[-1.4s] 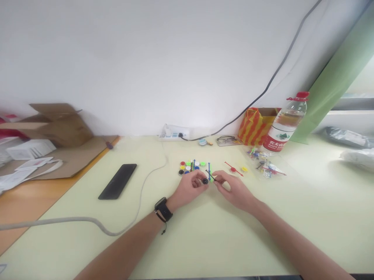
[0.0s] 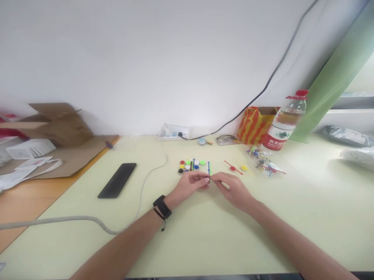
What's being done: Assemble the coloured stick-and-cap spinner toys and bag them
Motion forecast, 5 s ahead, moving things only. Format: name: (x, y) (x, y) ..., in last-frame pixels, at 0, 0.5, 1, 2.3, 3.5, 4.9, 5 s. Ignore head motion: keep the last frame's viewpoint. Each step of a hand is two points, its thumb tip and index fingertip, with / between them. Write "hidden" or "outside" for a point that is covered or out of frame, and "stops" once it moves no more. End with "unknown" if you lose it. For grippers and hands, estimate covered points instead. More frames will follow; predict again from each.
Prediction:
right hand: (217, 182)/(210, 183) (217, 180)/(210, 179) (217, 180)/(214, 183) (218, 182)/(215, 185) (217, 178)/(215, 179) (215, 181)/(213, 174) (215, 181)/(212, 174)

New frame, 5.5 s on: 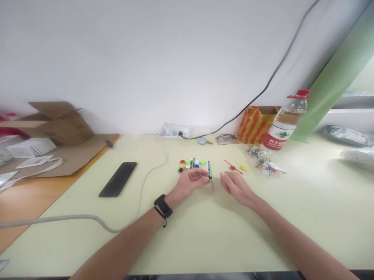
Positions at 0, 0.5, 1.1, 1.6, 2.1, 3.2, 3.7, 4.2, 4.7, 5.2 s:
right hand: (221, 174)/(226, 189) (215, 183)/(212, 178) (218, 175)/(227, 193) (219, 173)/(231, 192) (212, 183)/(212, 179) (215, 179)/(215, 175) (216, 179)/(209, 169) (220, 174)/(209, 174) (229, 164)/(232, 190) (224, 164)/(212, 176)

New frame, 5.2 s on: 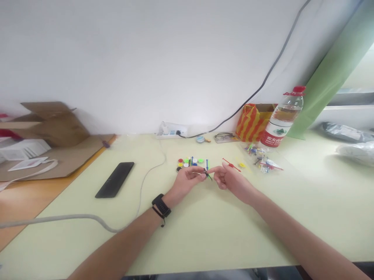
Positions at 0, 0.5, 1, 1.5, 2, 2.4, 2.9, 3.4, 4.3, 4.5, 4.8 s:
black round cap: (206, 173) (207, 175) (207, 174) (206, 174) (206, 175) (206, 174) (207, 175) (208, 176) (224, 174) (235, 166) (238, 169)
black spinner stick: (208, 174) (208, 175) (207, 176) (207, 174) (208, 177) (207, 177) (208, 176) (209, 178) (225, 174) (236, 166) (242, 170)
left hand: (206, 176)/(205, 171) (207, 177)/(205, 172) (206, 177)/(205, 171) (206, 176)/(205, 171) (206, 175)/(205, 171) (206, 176)/(205, 171) (207, 176)/(205, 171) (208, 177)/(207, 172) (199, 177)/(199, 165) (199, 178)/(200, 165) (200, 178)/(203, 170)
right hand: (221, 162)/(209, 174) (221, 168)/(231, 195) (219, 167)/(207, 170) (214, 178)/(215, 155) (219, 170)/(210, 175) (216, 172)/(206, 166) (215, 174)/(215, 184) (212, 178)/(213, 174) (229, 176)/(231, 177) (235, 168)/(233, 167) (210, 187)/(203, 175)

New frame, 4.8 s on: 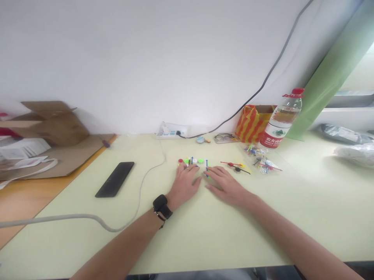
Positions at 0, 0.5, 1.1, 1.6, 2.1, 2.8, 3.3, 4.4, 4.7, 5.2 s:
blue spinner stick: (207, 167) (210, 171) (213, 166) (214, 173) (210, 178) stops
left hand: (200, 178)/(203, 170) (204, 178)/(207, 177) (206, 176)/(207, 173) (211, 182)/(208, 173) (210, 180)/(211, 175) (210, 180)/(210, 176) stops
right hand: (210, 187)/(204, 175) (212, 184)/(206, 174) (218, 174)/(211, 169) (216, 175)/(209, 176) (212, 179)/(209, 176) (215, 172)/(213, 171) (217, 173)/(214, 171) (213, 178)/(211, 173) (218, 170)/(212, 168) (212, 177)/(213, 174)

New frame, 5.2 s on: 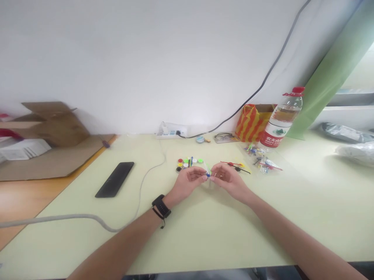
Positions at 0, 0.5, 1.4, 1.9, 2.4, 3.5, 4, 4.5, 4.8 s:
right hand: (211, 178)/(212, 174) (214, 173)/(211, 173) (213, 177)/(210, 170) (215, 174)/(211, 168) (214, 176)/(212, 163) (213, 178)/(214, 157) (216, 173)/(210, 173) (212, 179)/(213, 176) (212, 178)/(211, 163)

